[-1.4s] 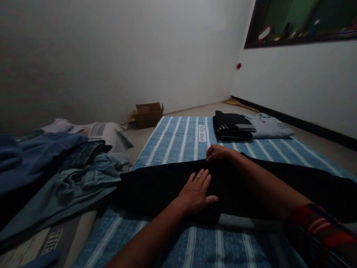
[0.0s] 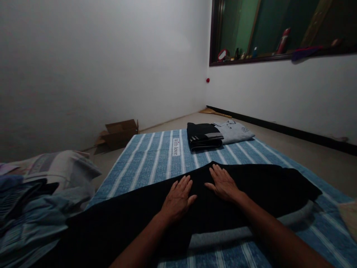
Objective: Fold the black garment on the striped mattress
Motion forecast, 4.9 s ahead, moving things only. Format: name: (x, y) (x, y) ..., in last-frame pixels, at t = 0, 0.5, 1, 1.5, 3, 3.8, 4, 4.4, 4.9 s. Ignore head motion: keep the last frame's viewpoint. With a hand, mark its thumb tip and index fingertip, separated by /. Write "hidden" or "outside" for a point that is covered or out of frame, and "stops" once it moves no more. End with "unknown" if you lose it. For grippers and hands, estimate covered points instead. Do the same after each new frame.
black sweatpants: (204, 205) (202, 204) (204, 199) (205, 198) hidden (205, 199) (204, 199) (205, 196) (205, 195)
left hand: (195, 197)/(193, 182) (203, 169)/(206, 169) (213, 163)/(211, 163) (213, 161)/(212, 162) unknown

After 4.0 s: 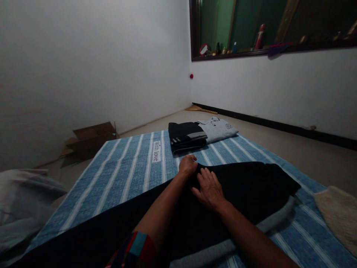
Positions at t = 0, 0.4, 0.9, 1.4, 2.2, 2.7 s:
left hand: (195, 164)/(197, 160) (195, 165)/(197, 161) (196, 164)/(195, 164) (197, 164)/(196, 164) (194, 162)/(195, 163) (209, 181)/(207, 170)
right hand: (193, 188)/(197, 175) (192, 187)/(197, 175) (192, 187)/(197, 175) (199, 187)/(203, 173) (209, 184)/(217, 172) (210, 184)/(217, 173)

